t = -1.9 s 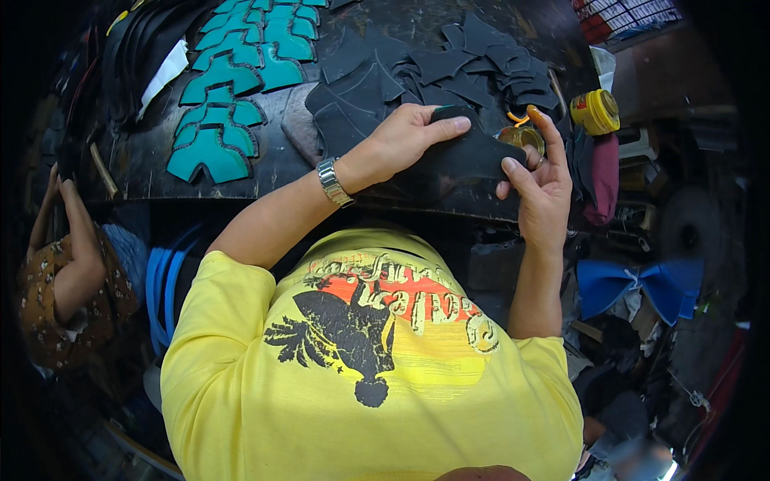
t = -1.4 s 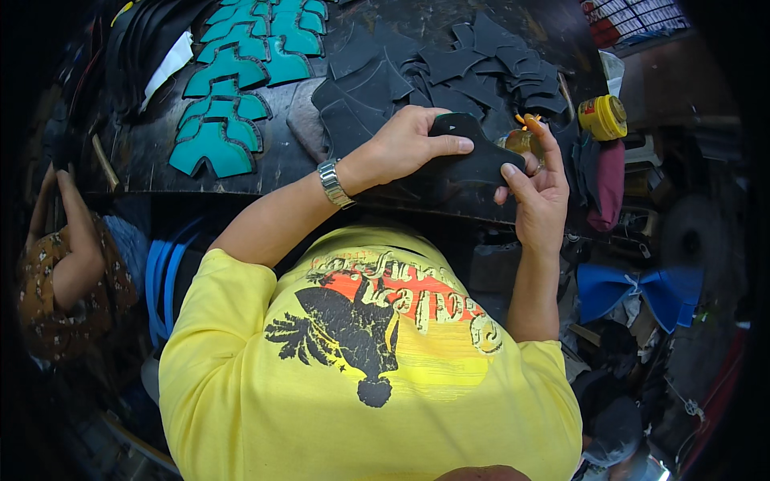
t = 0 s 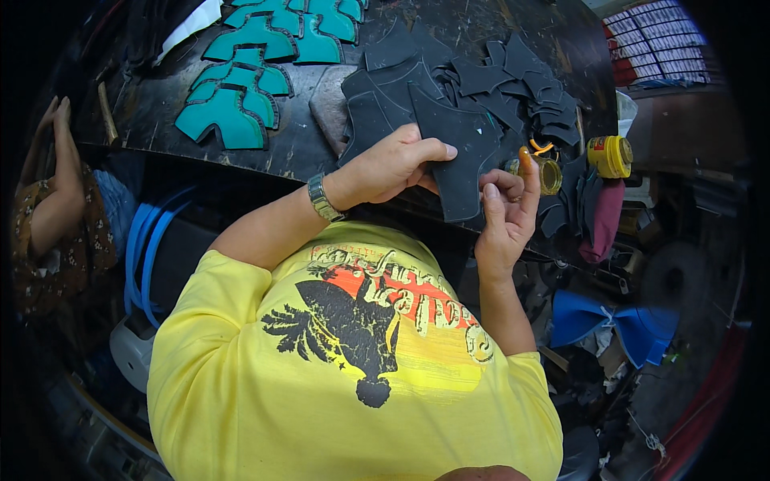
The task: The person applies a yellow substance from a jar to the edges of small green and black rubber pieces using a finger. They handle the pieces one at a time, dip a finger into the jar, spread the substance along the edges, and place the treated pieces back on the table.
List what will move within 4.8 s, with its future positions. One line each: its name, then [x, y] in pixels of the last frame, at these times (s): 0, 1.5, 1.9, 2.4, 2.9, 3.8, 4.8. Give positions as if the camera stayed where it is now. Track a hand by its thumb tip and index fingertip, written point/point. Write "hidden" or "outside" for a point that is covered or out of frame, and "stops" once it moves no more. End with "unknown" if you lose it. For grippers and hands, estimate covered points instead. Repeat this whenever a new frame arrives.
black rubber piece: [457, 147] [461, 162] [460, 157] [456, 140] [449, 124] [444, 115] outside
left hand: [452, 149]/[466, 150] [460, 175]/[466, 169] [463, 165]/[474, 164] [459, 152]/[468, 157] [457, 134]/[466, 143] [451, 127]/[460, 135] outside
right hand: [492, 189]/[528, 153] [494, 192]/[510, 160] [491, 186]/[498, 156] [483, 201]/[484, 181] [470, 208]/[464, 191] [455, 211]/[442, 190] [494, 188]/[553, 142]

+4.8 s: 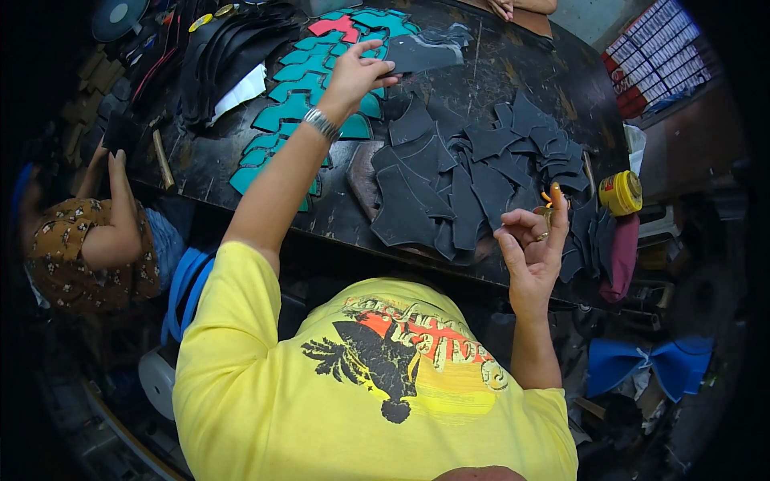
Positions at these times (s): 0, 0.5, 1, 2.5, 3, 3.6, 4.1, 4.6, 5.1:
black rubber piece: [404, 212] [404, 212] [404, 212] [482, 189] [490, 191] [477, 168] [469, 174] [469, 178] [460, 167]
left hand: [394, 62]/[384, 45] [404, 59]/[391, 43] [397, 183]/[392, 133] [474, 190]/[475, 160] [478, 192]/[480, 164] [472, 188]/[471, 185] [467, 194]/[474, 184] [468, 199]/[477, 187] [462, 185]/[469, 184]
right hand: [502, 240]/[552, 191] [508, 249]/[546, 206] [598, 243]/[579, 230] [547, 269]/[571, 233] [506, 222]/[535, 185] [503, 217]/[530, 178] [503, 196]/[512, 162] [497, 201]/[506, 165] [491, 209]/[489, 182]

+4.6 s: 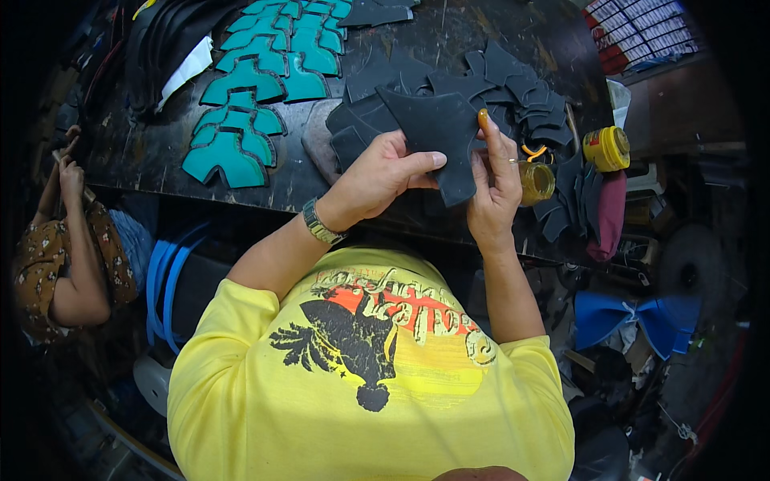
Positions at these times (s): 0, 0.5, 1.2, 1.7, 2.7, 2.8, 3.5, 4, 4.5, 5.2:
black rubber piece: [440, 132] [430, 121] [439, 113] [434, 91] [445, 67] [444, 69] [444, 61] [448, 54] [463, 75] [377, 12]
left hand: [441, 156]/[451, 142] [433, 141]/[441, 139] [443, 133]/[438, 136] [443, 114]/[436, 112] [455, 85]/[444, 89] [457, 87]/[444, 90] [459, 79]/[445, 90] [456, 78]/[452, 83] [472, 98]/[474, 87] [356, 13]/outside
right hand: [474, 156]/[483, 117] [468, 165]/[464, 137] [479, 191]/[466, 172] [456, 203]/[444, 181] [435, 188]/[458, 154] [433, 190]/[456, 158] [440, 187]/[479, 156] [456, 146]/[535, 120] [475, 106]/[523, 93] [407, 144]/[460, 93]

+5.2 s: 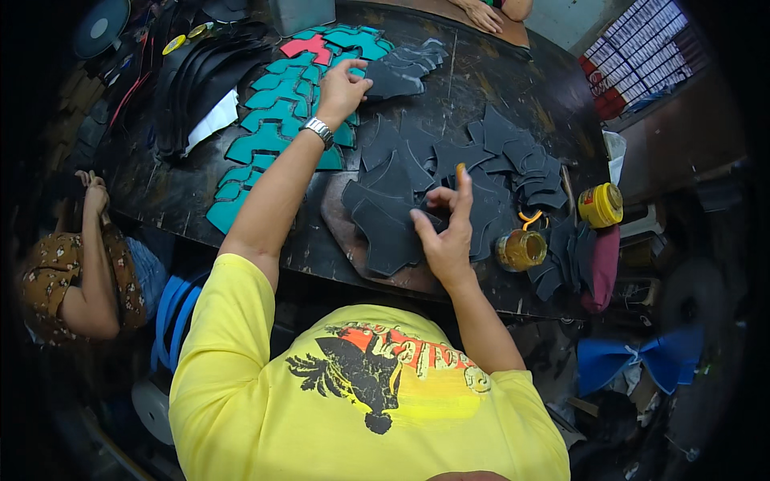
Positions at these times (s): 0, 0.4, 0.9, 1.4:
black rubber piece: [390, 82] [389, 88] [381, 105] [381, 105]
left hand: [370, 82]/[365, 67] [372, 89]/[367, 71] [385, 237]/[381, 184] [374, 230]/[382, 205]
right hand: [414, 215]/[462, 169] [421, 214]/[465, 172] [433, 215]/[465, 173] [432, 242]/[450, 195]

